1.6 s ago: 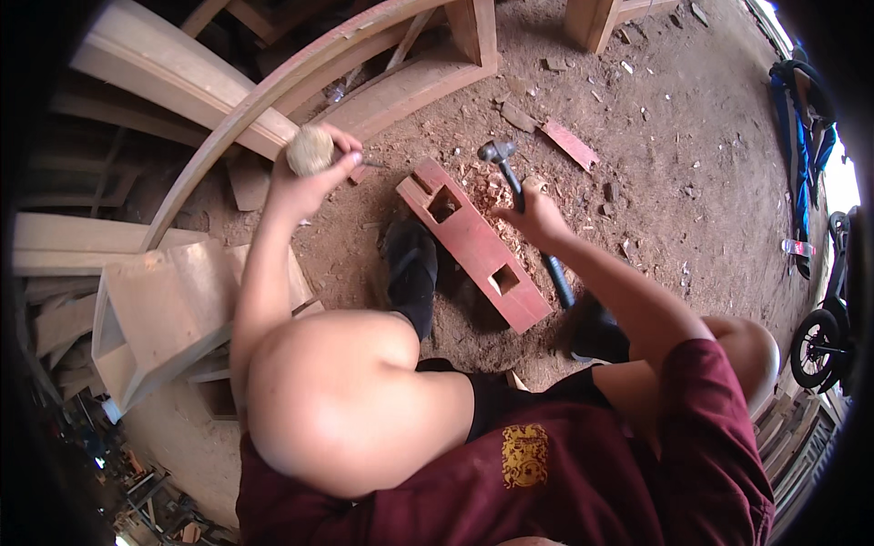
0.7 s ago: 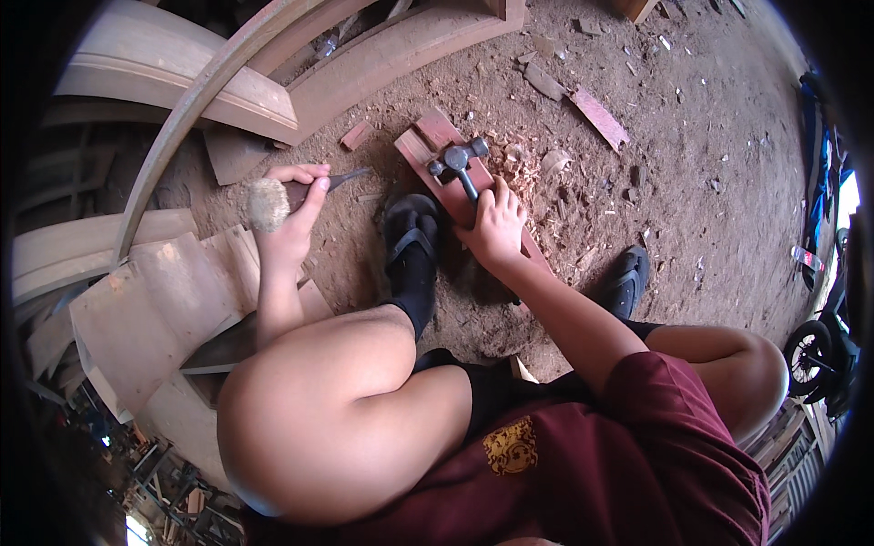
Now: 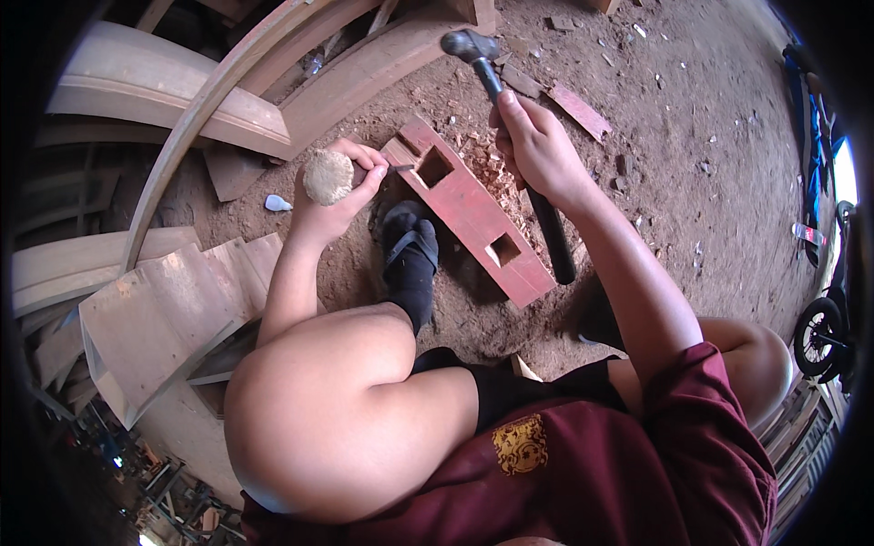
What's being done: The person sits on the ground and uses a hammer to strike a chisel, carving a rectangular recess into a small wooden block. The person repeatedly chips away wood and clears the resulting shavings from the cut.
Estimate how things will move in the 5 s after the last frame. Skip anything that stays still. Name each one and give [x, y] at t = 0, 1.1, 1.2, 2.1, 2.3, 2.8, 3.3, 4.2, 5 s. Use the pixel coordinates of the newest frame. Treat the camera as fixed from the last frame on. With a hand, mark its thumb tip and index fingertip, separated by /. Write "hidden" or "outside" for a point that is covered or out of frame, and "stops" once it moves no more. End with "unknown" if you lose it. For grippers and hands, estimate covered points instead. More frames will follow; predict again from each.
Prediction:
ball-peen hammer with black handle: [511, 123] [443, 82] [455, 124] [520, 103] [468, 81] [496, 128] [484, 117] [752, 261] [498, 185]
wooden-handled chisel: [355, 173] [384, 142] [390, 148] [387, 151] [401, 153] [409, 170] [416, 159] [411, 145] [424, 158]
left hand: [381, 168]/[371, 167] [407, 124]/[401, 131] [410, 127]/[404, 127] [414, 142]/[412, 147] [430, 150]/[425, 152] [436, 160]/[426, 159] [442, 158]/[433, 159] [438, 154]/[422, 157] [443, 170]/[441, 154]
right hand: [498, 97]/[498, 129] [433, 106]/[465, 116] [432, 136]/[465, 133] [486, 104]/[507, 135] [456, 118]/[490, 133] [478, 144]/[502, 150] [471, 151]/[496, 147] [636, 78]/[661, 114] [483, 182]/[496, 165]

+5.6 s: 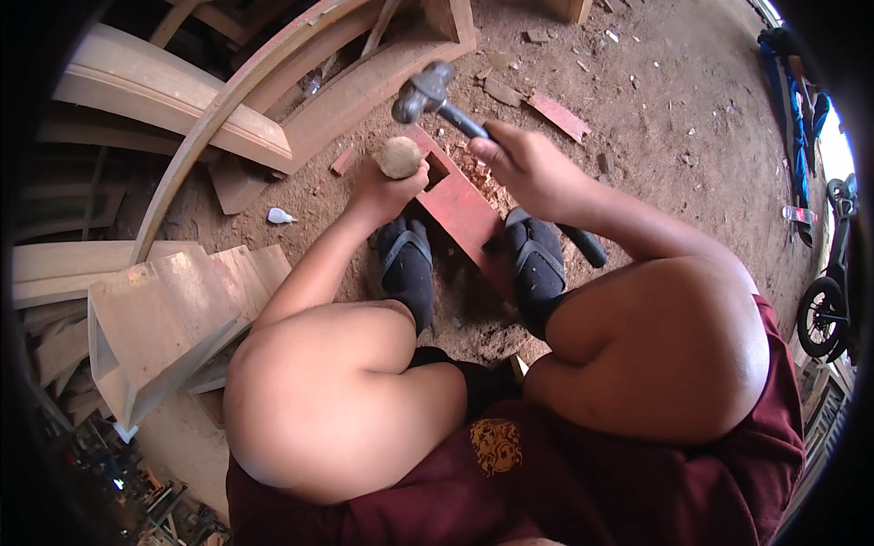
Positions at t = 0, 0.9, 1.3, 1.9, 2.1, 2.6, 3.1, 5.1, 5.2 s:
ball-peen hammer with black handle: [485, 139] [507, 156] [568, 163] [583, 162] [572, 129] [550, 125] stops
wooden-handled chisel: [404, 165] [428, 158] [388, 165] [356, 145] [358, 145] [368, 147] [382, 156] [378, 171] [379, 171]
left hand: [423, 168]/[419, 168] [439, 167]/[437, 167] [402, 161]/[398, 159] [385, 133]/[378, 135] [388, 140]/[378, 143] [393, 141]/[387, 143] [396, 159]/[387, 168] [405, 166]/[398, 160] [406, 167]/[399, 161]
right hand: [469, 145]/[485, 156] [493, 160]/[507, 155] [558, 139]/[570, 161] [578, 167]/[595, 167] [573, 151]/[581, 148] [493, 150]/[497, 150] [436, 196]/[438, 196] [479, 162]/[502, 163] [480, 171]/[506, 167]

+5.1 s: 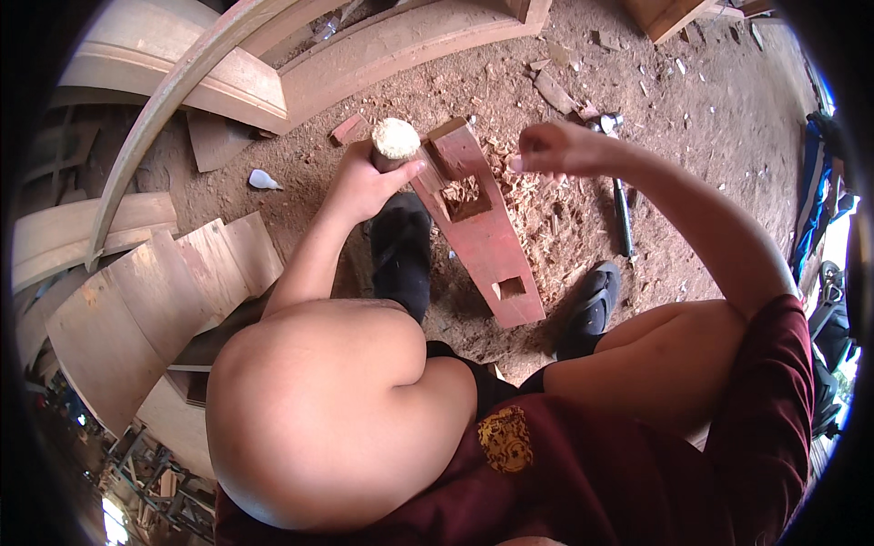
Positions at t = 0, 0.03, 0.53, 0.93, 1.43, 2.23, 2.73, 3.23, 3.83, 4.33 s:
wooden-handled chisel: [386, 161] [388, 161] [401, 160] [400, 159] [398, 159] [395, 155] [401, 155] [405, 162] [427, 173] [399, 141]
reddish wooden block with two square holes: [483, 238] [484, 239] [485, 241] [484, 240] [488, 241] [489, 242] [494, 244] [498, 243] [508, 250] [488, 236]
left hand: [422, 163]/[413, 150] [423, 165]/[414, 151] [431, 165]/[425, 150] [429, 163]/[422, 150] [431, 164]/[424, 153] [428, 161]/[423, 146] [436, 160]/[432, 146] [437, 170]/[438, 143] [456, 189]/[452, 164] [424, 152]/[419, 143]
right hand: [514, 184]/[536, 185] [513, 195]/[539, 189] [485, 256]/[478, 213] [480, 263]/[458, 205] [473, 254]/[480, 219] [458, 231]/[463, 208] [458, 222]/[456, 195] [460, 197]/[451, 205] [480, 214]/[473, 219] [512, 211]/[518, 224]

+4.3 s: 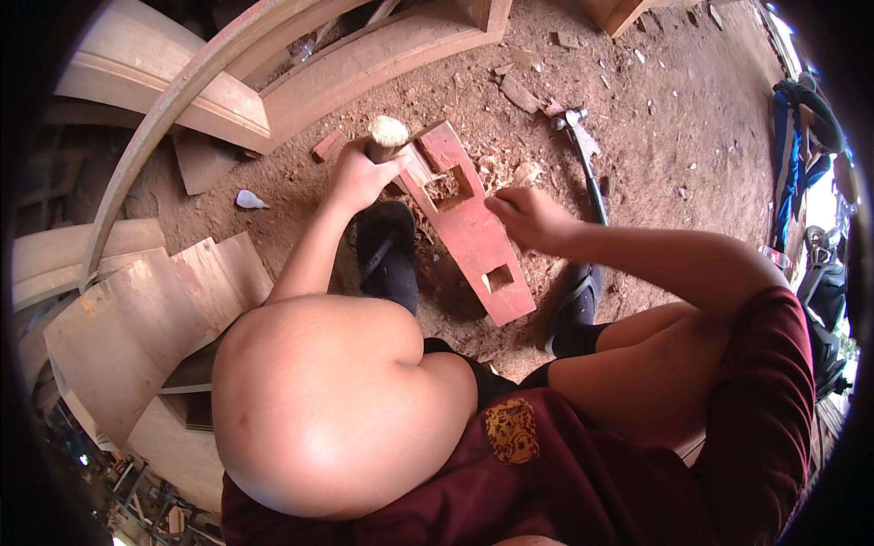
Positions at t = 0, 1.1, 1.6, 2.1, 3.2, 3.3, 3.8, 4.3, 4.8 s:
ball-peen hammer with black handle: [590, 177] [590, 177] [590, 177] [586, 171] [680, 206] [686, 215] [579, 62] [502, 186] [680, 259]
wooden-handled chisel: [381, 150] [276, 160] [258, 172] [377, 126] [375, 127] [397, 132] [403, 140] [416, 141] [377, 160]
reddish wooden block with two square holes: [471, 232] [462, 222] [450, 207] [459, 212] stops
left hand: [405, 158]/[400, 151] [307, 127]/[308, 129] [271, 143]/[277, 153] [411, 114]/[409, 123] [406, 115]/[399, 142] [428, 120]/[419, 145] [431, 127]/[425, 139] [452, 135]/[441, 125] [411, 143]/[405, 149]
right hand: [491, 206]/[498, 219] [445, 257]/[456, 190] [439, 236]/[441, 181] [554, 146]/[571, 120] [655, 143]/[641, 159] [655, 143]/[630, 152] [490, 145]/[445, 53] [506, 198]/[470, 143] [667, 236]/[648, 191]

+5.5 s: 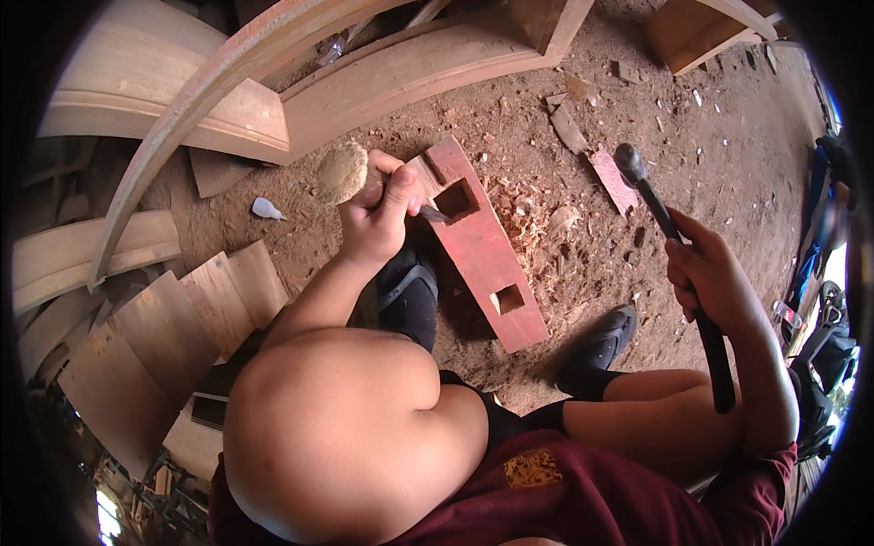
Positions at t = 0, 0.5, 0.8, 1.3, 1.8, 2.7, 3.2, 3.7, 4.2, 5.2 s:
ball-peen hammer with black handle: [683, 257] [694, 239] hidden outside [582, 306] hidden [596, 322] [576, 290] outside [586, 269]
wooden-handled chisel: [374, 191] [424, 190] [454, 196] [447, 218] [385, 188] [440, 215] [400, 194] [431, 206] [454, 208] [400, 183]
left hand: [410, 173]/[402, 182] [461, 172]/[452, 180] [493, 191]/[483, 191] [489, 206]/[488, 194] [413, 164]/[412, 176] [496, 207]/[492, 201] [443, 180]/[432, 191] [470, 191]/[463, 203] [486, 203]/[484, 202] [441, 165]/[434, 181]
right hand: [671, 244]/[659, 221] [689, 235]/[670, 204] [575, 343]/[570, 310] [511, 303]/[526, 299] [603, 243]/[587, 277] [539, 304]/[545, 284] [618, 239]/[597, 273] [606, 238]/[586, 278] [573, 286]/[569, 295] [615, 238]/[598, 280]

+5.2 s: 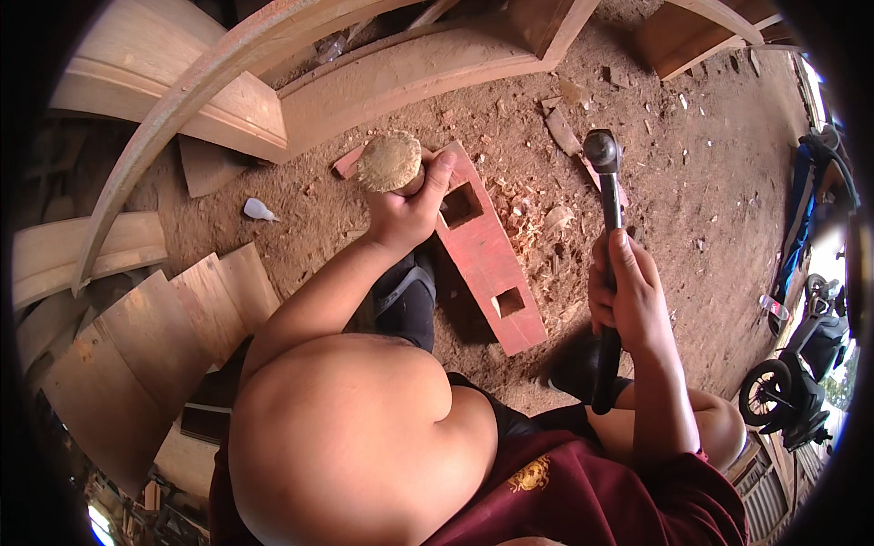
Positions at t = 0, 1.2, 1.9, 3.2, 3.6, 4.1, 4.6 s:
ball-peen hammer with black handle: [613, 248] [586, 267] [632, 278] [628, 283] [623, 278] [615, 276] [611, 280]
wooden-handled chisel: [407, 179] [471, 222] [431, 173] [427, 182] [444, 219] [429, 147] [465, 140]
left hand: [449, 160]/[441, 177] [497, 239]/[496, 230] [458, 175]/[459, 174] [457, 177]/[453, 183] [484, 213]/[471, 207] [451, 121]/[443, 147] [500, 130]/[484, 151]
right hand: [620, 229]/[605, 271] [582, 265]/[576, 294] [642, 252]/[623, 288] [638, 261]/[618, 297] [630, 262]/[612, 297] [624, 256]/[604, 292] [621, 261]/[599, 297]

